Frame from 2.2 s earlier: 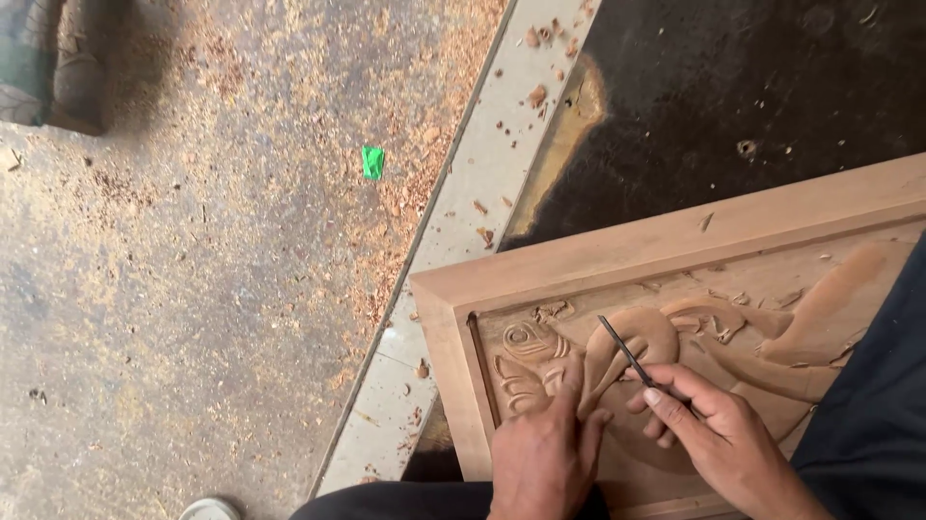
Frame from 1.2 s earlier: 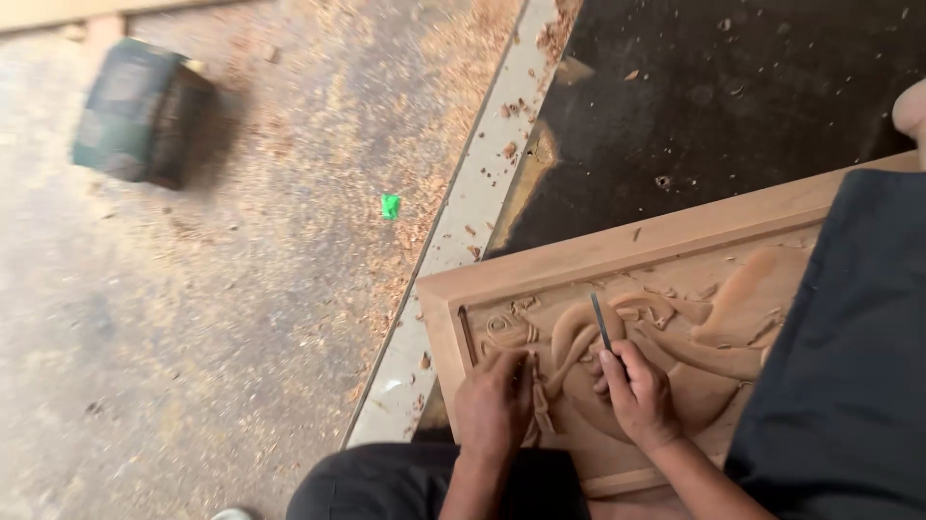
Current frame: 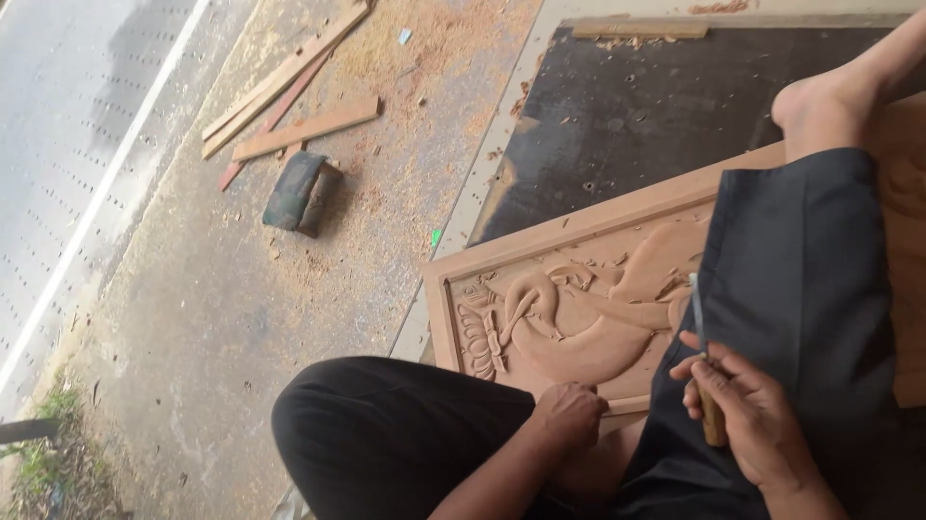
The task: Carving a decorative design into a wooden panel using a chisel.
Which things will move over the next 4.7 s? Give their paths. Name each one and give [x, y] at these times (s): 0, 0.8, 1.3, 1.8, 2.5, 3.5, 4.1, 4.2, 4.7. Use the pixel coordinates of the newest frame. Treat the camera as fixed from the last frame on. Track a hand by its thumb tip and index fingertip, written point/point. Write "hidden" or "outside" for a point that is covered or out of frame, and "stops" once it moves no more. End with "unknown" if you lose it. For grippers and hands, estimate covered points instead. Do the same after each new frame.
narrow chisel with light wooden handle: [705, 361] [623, 373] [512, 362] [625, 389] [578, 365] [531, 338] stops
left hand: [589, 421]/[600, 417] [465, 378]/[477, 367] [455, 353]/[466, 336] [476, 357]/[484, 319] [522, 357]/[522, 347] [508, 322]/[526, 323] stops
right hand: [702, 366]/[684, 338] [626, 375]/[620, 358] [510, 370]/[510, 351] [629, 404]/[618, 385] [585, 394]/[588, 360] [529, 352]/[532, 330] stops

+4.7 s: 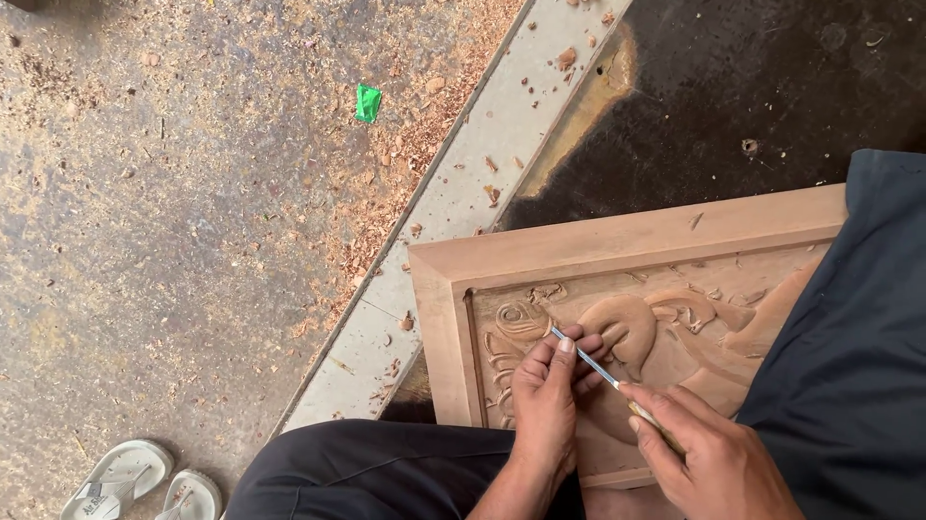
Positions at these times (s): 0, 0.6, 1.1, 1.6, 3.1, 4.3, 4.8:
narrow chisel with light wooden handle: [618, 386] [617, 381] [617, 376] [618, 371] [591, 387] [613, 390] [630, 369]
left hand: [564, 338]/[582, 331] [564, 334]/[582, 329] [563, 334]/[581, 328] [562, 331]/[580, 327] [565, 364]/[580, 369] [574, 362]/[585, 361] [568, 350]/[587, 346]
right hand: [630, 422]/[622, 375] [630, 415]/[620, 368] [638, 412]/[627, 369] [640, 404]/[629, 362] [612, 435]/[601, 390] [636, 442]/[618, 387] [677, 406]/[645, 360]

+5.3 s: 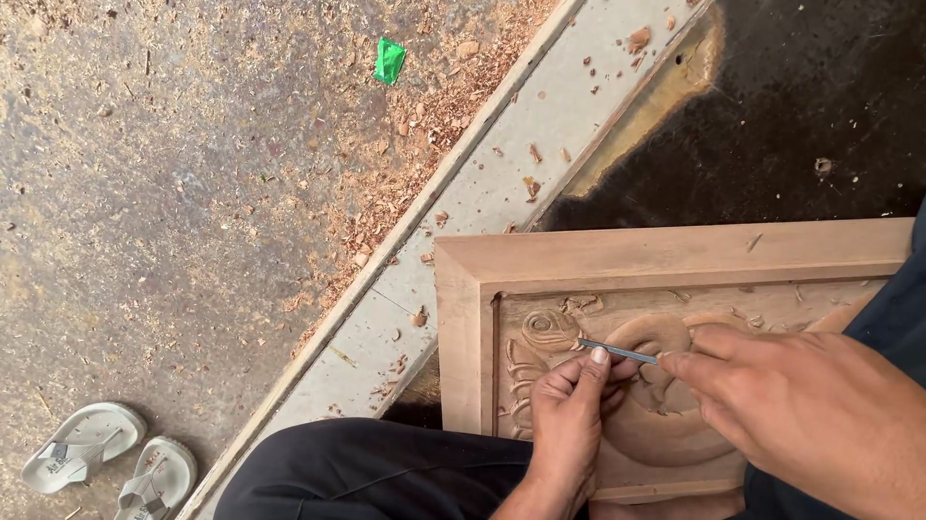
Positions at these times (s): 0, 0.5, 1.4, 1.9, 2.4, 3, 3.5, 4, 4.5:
narrow chisel with light wooden handle: [660, 361] [654, 361] [647, 368] [648, 368] [641, 366] [631, 367] [617, 384] [609, 413] [601, 403]
left hand: [599, 352]/[625, 359] [596, 351]/[622, 358] [592, 352]/[616, 355] [591, 347]/[615, 351] [589, 345]/[609, 344] [583, 341]/[596, 329] [572, 342]/[587, 341] [566, 359]/[580, 353] [571, 339]/[585, 337]
right hand: [710, 407]/[679, 363] [706, 411]/[676, 368] [715, 421]/[665, 374] [703, 425]/[666, 373] [705, 426]/[661, 371] [683, 427]/[650, 376] [648, 449]/[625, 390] [634, 468]/[624, 404] [605, 436]/[604, 382]

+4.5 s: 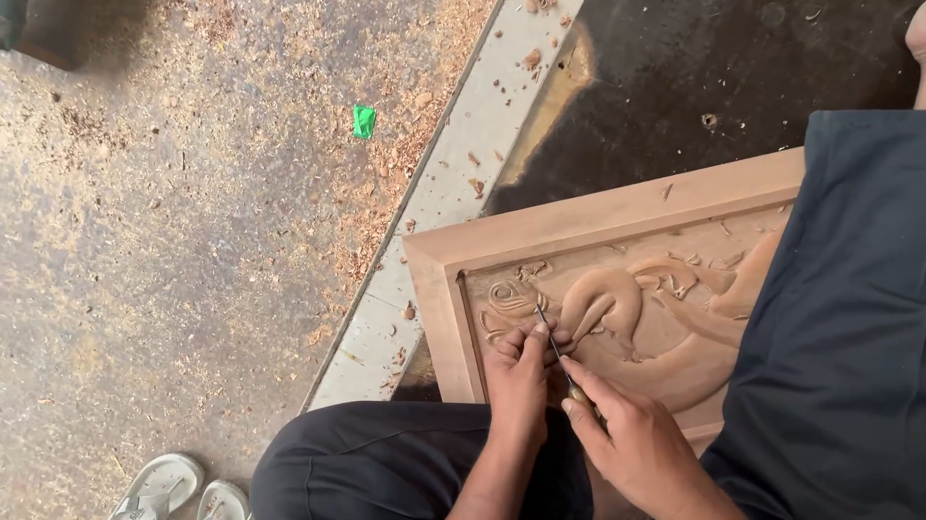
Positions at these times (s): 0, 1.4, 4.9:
left hand: [540, 328]/[554, 326] [550, 376]/[533, 350] [585, 449]/[609, 407]
right hand: [570, 404]/[567, 358] [590, 424]/[575, 373] [676, 391]/[662, 372]

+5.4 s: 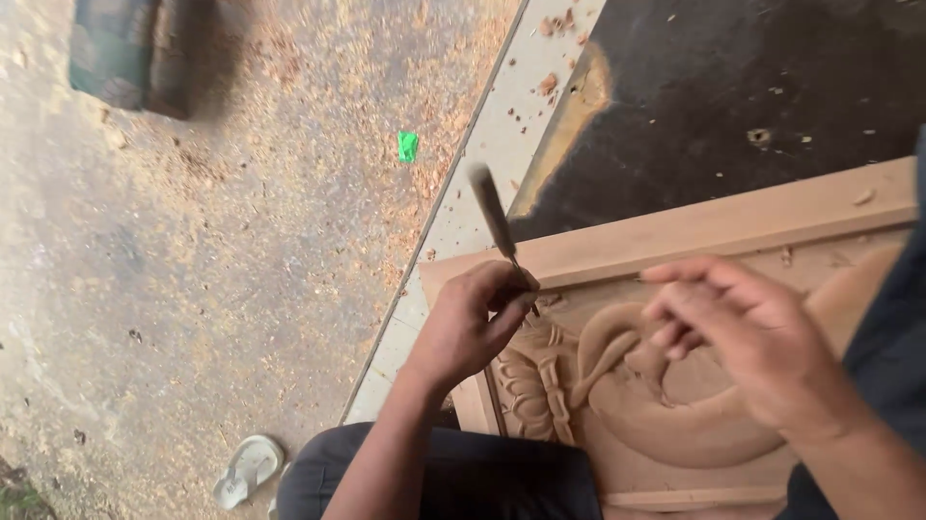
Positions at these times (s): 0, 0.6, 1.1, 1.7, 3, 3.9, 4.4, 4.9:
flat chisel with dark slim handle: [509, 248] [491, 246] [497, 245] [492, 241] [485, 246] [499, 249] [491, 250] [484, 259]
left hand: [529, 300]/[528, 287] [518, 289]/[513, 280] stops
right hand: [680, 302]/[647, 289] [689, 292]/[662, 286] [656, 282]/[630, 274] [361, 178]/[427, 193] [356, 167]/[420, 212] [346, 168]/[414, 208] [350, 184]/[418, 213] [300, 171]/[383, 200]

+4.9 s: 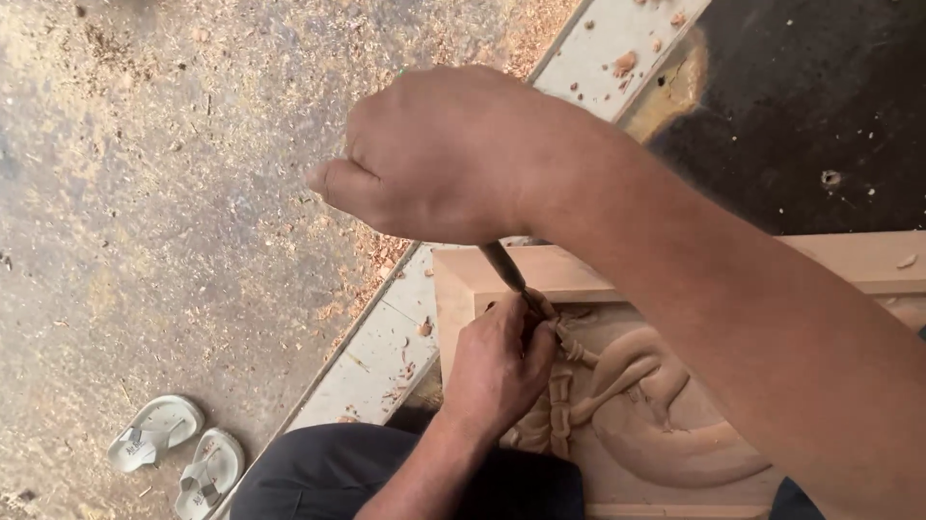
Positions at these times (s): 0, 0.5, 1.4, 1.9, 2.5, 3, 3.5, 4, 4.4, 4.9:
flat chisel with dark slim handle: [514, 280] [514, 293] hidden hidden hidden hidden [736, 312] [604, 378] [553, 406] [613, 414]
left hand: [547, 326]/[544, 316] [546, 329]/[540, 317] [543, 340]/[539, 334] [552, 349]/[540, 325] [556, 355]/[535, 313] [532, 350]/[522, 317] [530, 307]/[511, 255] [557, 334]/[534, 277] [532, 350]/[526, 356] [528, 339]/[514, 326]
right hand: [333, 169]/[433, 216] [355, 227]/[437, 267] [362, 328]/[384, 323] [358, 328]/[390, 323] [368, 371]/[392, 366] [409, 378]/[422, 366] [747, 362]/[720, 314] [604, 385]/[577, 372] [562, 428]/[551, 391] [598, 424]/[591, 400]

